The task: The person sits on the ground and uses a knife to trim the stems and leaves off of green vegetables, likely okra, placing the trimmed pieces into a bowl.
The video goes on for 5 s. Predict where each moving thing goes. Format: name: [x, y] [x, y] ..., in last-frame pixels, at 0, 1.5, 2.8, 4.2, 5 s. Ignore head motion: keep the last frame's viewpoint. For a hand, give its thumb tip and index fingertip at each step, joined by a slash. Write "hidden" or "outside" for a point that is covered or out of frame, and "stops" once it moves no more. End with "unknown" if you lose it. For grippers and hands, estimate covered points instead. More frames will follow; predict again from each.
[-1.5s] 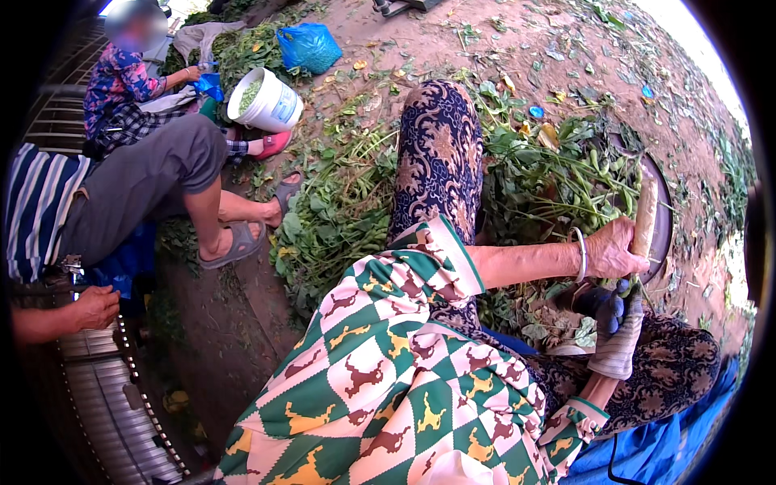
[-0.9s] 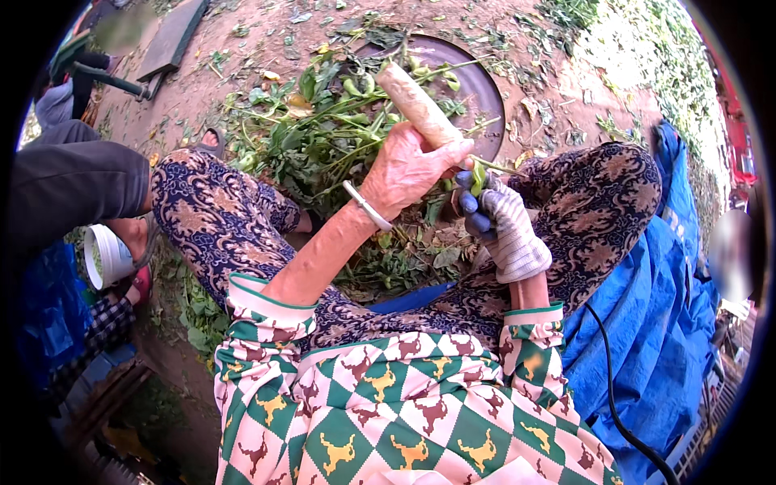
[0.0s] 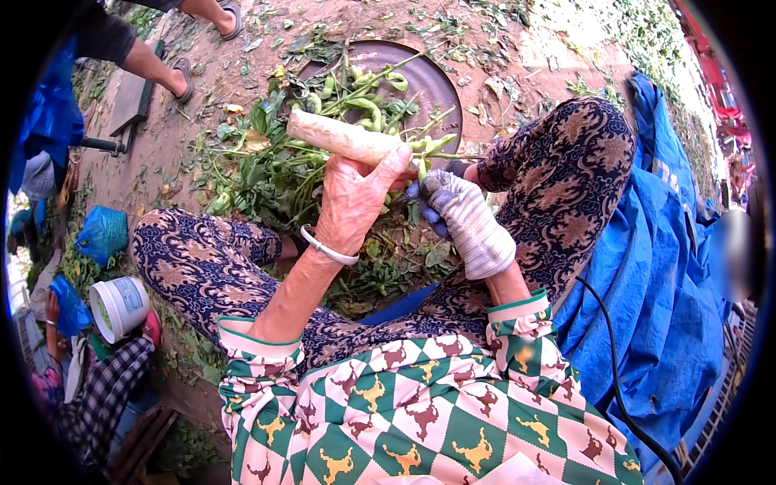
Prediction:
knife with a thick pale wooden handle: [349, 141] [330, 129] [358, 170] [342, 153] [349, 152]
soybean stalk with green pods: [418, 153] [399, 163] [417, 162] stops
left hand: [404, 154]/[402, 147] [382, 141]/[377, 133] [403, 171]/[401, 160] [393, 171]/[388, 161] [399, 174]/[392, 165]
right hand: [425, 179]/[412, 197] [429, 176]/[404, 191] [434, 171]/[419, 190] [397, 194]/[403, 199] [405, 189]/[407, 194]

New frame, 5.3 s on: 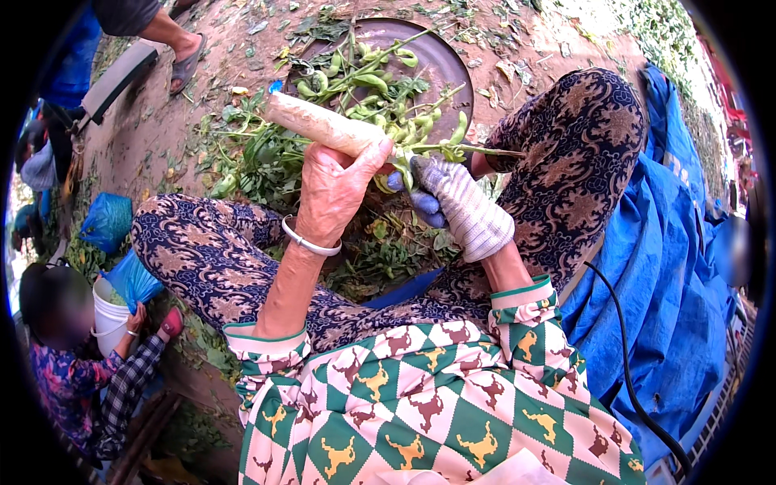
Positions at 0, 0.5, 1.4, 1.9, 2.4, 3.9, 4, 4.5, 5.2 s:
knife with a thick pale wooden handle: [327, 126] [413, 117] [344, 118] [361, 151] [337, 165] [415, 115] [387, 111] [379, 206] [341, 182]
soybean stalk with green pods: [406, 148] [439, 159] [421, 149] [421, 161] [412, 143] [431, 158] [423, 159] [403, 156] [400, 163]
left hand: [390, 149]/[386, 142] [427, 147]/[414, 135] [391, 129]/[387, 123] [408, 159]/[405, 153] [400, 163]/[399, 156] [421, 145]/[408, 138] [419, 146]/[407, 137] [411, 194]/[411, 180] [396, 184]/[393, 180]
right hand: [421, 157]/[395, 183] [396, 173]/[390, 199] [589, 231]/[576, 227] [472, 153]/[441, 197] [406, 179]/[413, 179] [416, 188]/[412, 183] [410, 204]/[400, 203] [418, 170]/[408, 200] [397, 208]/[413, 206]

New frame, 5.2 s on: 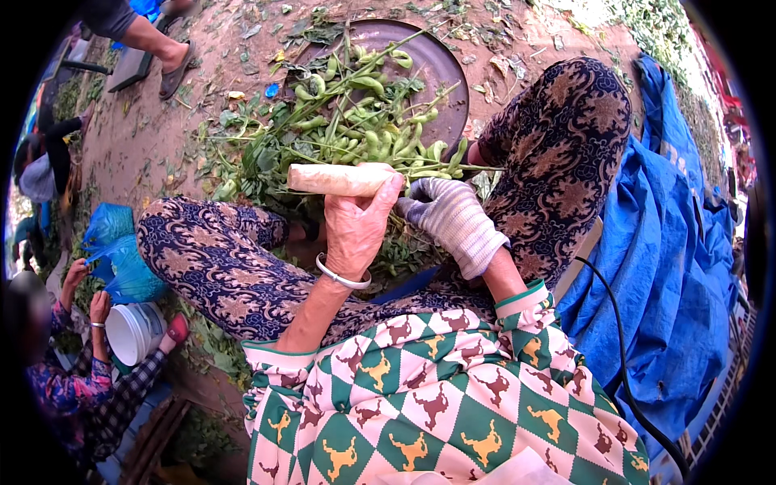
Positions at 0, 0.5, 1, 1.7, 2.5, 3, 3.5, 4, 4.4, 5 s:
knife with a thick pale wooden handle: [343, 179] [352, 178] [307, 129] [345, 111] [341, 180] [324, 174] [336, 168] [333, 168] [403, 121] [374, 140]
soybean stalk with green pods: [400, 160] [405, 159] [408, 112] [405, 151] [404, 153] [403, 154] [404, 155] [406, 154] [426, 154] [419, 146]
left hand: [397, 180]/[394, 176] [398, 179]/[393, 176] [384, 122]/[387, 118] [387, 130]/[378, 126] [386, 172]/[378, 163] [374, 172]/[372, 164] [380, 173]/[376, 170] [379, 175]/[376, 172] [413, 141]/[397, 136] [399, 158]/[381, 159]
right hand: [398, 204]/[414, 201] [404, 194]/[411, 189] [427, 141]/[407, 154] [421, 170]/[408, 190] [396, 182]/[394, 194] [388, 201]/[397, 196] [385, 189]/[401, 197] [391, 175]/[385, 201] [401, 174]/[402, 194] [433, 144]/[414, 178]

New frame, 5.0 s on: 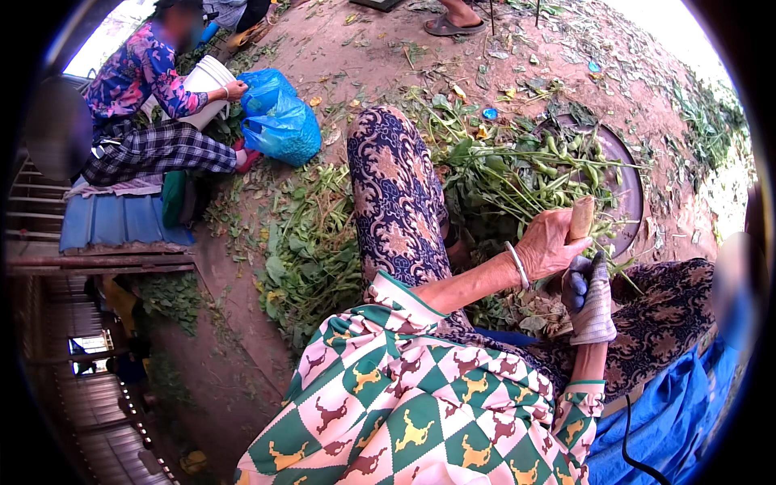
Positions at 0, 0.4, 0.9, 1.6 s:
knife with a thick pale wooden handle: [581, 219] [570, 257] [525, 214] [534, 207]
soybean stalk with green pods: [599, 246] [580, 247] [573, 237] [577, 238]
left hand: [588, 244]/[574, 235] [573, 262]/[570, 256] [556, 239]/[553, 232] [559, 233]/[558, 233]
right hand: [602, 253]/[576, 265] [571, 258]/[564, 277] [543, 262]/[546, 268] [559, 253]/[549, 264]

